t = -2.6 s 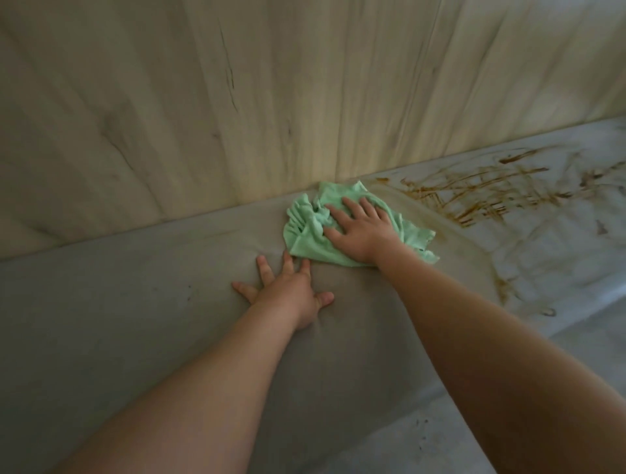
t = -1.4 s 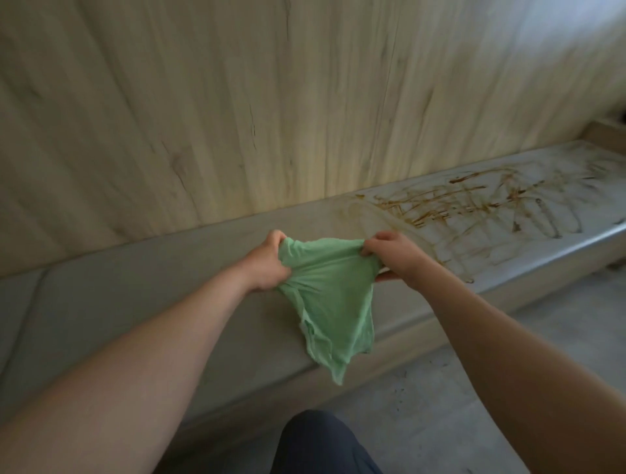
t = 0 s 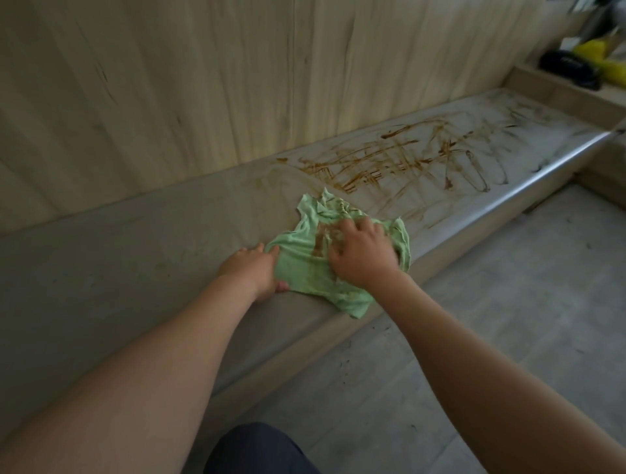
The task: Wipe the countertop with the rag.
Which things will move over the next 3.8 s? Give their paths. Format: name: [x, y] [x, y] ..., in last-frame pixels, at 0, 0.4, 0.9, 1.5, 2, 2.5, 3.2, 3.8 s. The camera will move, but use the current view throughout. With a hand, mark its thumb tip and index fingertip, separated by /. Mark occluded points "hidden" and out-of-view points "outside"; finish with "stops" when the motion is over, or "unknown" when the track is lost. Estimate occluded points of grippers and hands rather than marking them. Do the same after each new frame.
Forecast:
light green rag: [335, 252] [396, 224] [404, 194] [403, 188] [327, 172] [294, 169] [344, 153] [411, 170]
left hand: [289, 282]/[275, 240] [297, 242]/[270, 221] [324, 239]/[291, 189] [325, 239]/[286, 195] [319, 242]/[287, 206] [317, 242]/[286, 213] [317, 243]/[284, 197] [322, 223]/[290, 188]
right hand: [331, 248]/[338, 229] [371, 217]/[388, 199] [383, 187]/[399, 174] [384, 185]/[398, 171] [299, 195]/[291, 176] [262, 173]/[256, 161] [324, 162]/[328, 146] [401, 180]/[401, 161]

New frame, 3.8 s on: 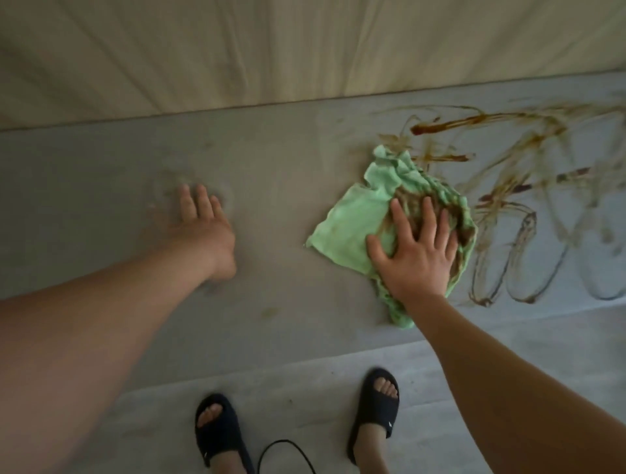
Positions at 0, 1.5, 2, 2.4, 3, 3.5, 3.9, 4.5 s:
light green rag: [399, 230] [436, 143] [422, 212] [493, 240] [487, 276] [586, 253] [593, 184] [577, 123]
left hand: [219, 267]/[207, 193] [340, 249]/[307, 167] [332, 245]/[308, 163] [337, 245]/[315, 160] [383, 247]/[385, 232] [485, 225]/[467, 166] [472, 221]/[459, 159] [469, 221]/[449, 162]
right hand: [372, 240]/[399, 203] [422, 140]/[436, 108] [399, 239]/[401, 197] [452, 236]/[490, 214] [466, 288]/[485, 253] [561, 243]/[596, 218] [557, 159]/[584, 140] [538, 102]/[566, 85]

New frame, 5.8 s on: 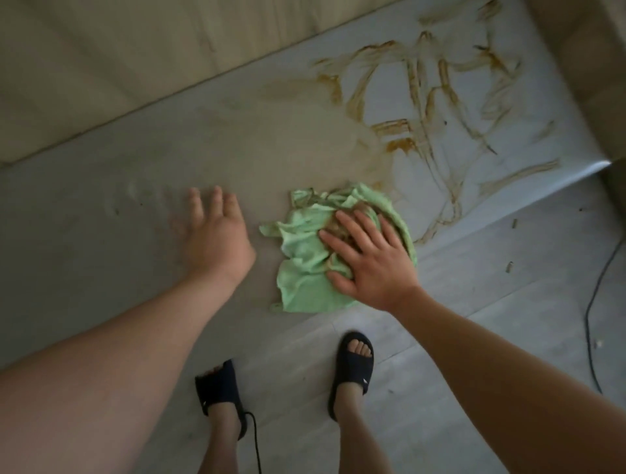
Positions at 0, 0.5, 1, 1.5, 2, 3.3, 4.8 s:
light green rag: [337, 246] [374, 229] [381, 225] [334, 54] outside [283, 158] [439, 145]
left hand: [233, 235]/[224, 196] [344, 197]/[335, 180] [365, 186]/[358, 180] outside outside [234, 167]/[215, 160] [301, 152]/[280, 127]
right hand: [329, 269]/[327, 231] [405, 186]/[412, 159] [401, 133]/[408, 134] [403, 80]/[417, 77] outside [389, 106]/[391, 113] [380, 131]/[409, 113]

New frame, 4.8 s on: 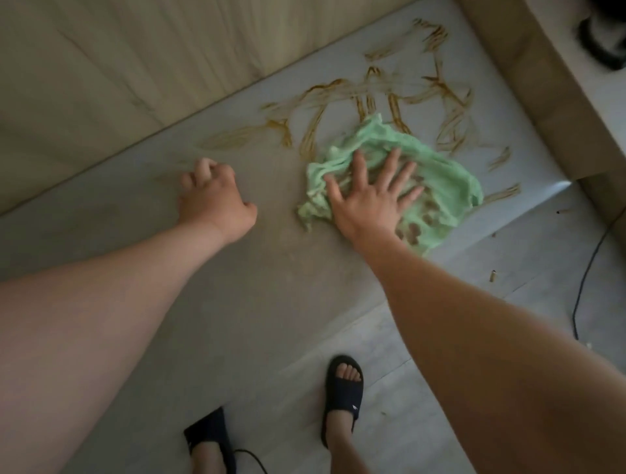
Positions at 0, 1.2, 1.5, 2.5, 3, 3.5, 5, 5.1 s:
light green rag: [391, 184] [346, 90] [308, 125] [396, 84] [400, 50] [420, 86] [425, 57] [414, 58]
left hand: [251, 203]/[228, 178] [255, 233]/[211, 164] [257, 231]/[213, 164] [350, 164]/[308, 87] [354, 162]/[302, 84] [353, 161]/[303, 80] [353, 170]/[305, 109] [353, 171]/[306, 110]
right hand: [329, 176]/[360, 151] [317, 98]/[342, 68] [256, 150]/[270, 107] [367, 93]/[376, 53] [384, 49]/[392, 13] [414, 93]/[430, 57] [395, 51]/[422, 8] [377, 63]/[390, 22]

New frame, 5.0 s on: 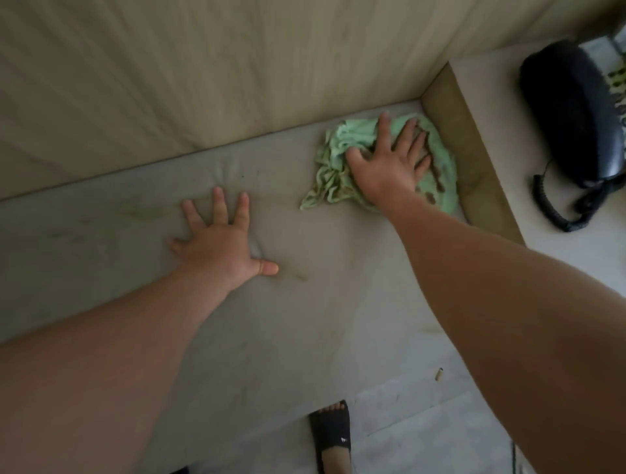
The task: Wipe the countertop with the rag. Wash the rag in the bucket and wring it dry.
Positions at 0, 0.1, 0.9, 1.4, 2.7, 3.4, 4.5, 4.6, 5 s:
light green rag: [383, 164] [371, 164] outside hidden hidden hidden hidden hidden hidden
left hand: [280, 267]/[243, 191] [279, 269]/[244, 192] outside unknown
right hand: [352, 153]/[389, 117] [331, 161]/[353, 123] outside unknown

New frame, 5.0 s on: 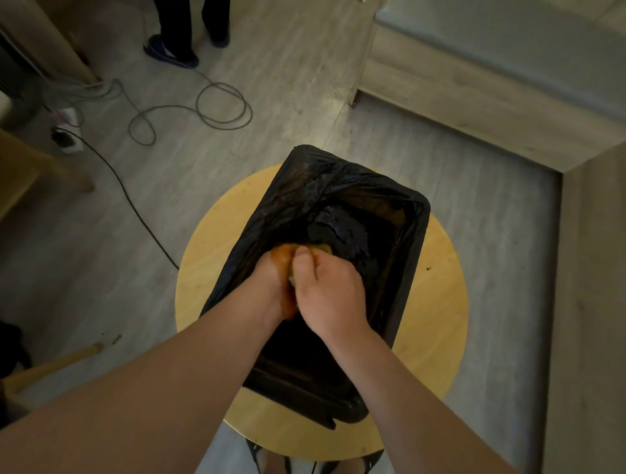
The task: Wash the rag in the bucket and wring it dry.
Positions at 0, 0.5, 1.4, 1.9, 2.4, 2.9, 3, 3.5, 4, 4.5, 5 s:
light green rag: [305, 262] [309, 258] [324, 259] [314, 268] [318, 268] [318, 244] [318, 238] [307, 250] [304, 256] [311, 265] [307, 266]
left hand: [294, 256]/[307, 261] [289, 239]/[303, 257] [288, 252]/[305, 254] [290, 255]/[302, 263] [312, 272]/[312, 273] [310, 238]/[333, 254] [309, 239]/[330, 251] [292, 248]/[321, 259] [302, 258]/[312, 266] [292, 269]/[314, 267] [295, 287]/[303, 284]
right hand: [305, 246]/[300, 286] [333, 230]/[347, 237] [370, 206]/[360, 225] [338, 232]/[351, 236] [342, 233]/[357, 237] [304, 226]/[301, 270] [306, 227]/[302, 264] [316, 245]/[322, 247] [302, 247]/[301, 284] [333, 225]/[360, 220] [341, 244]/[352, 223]

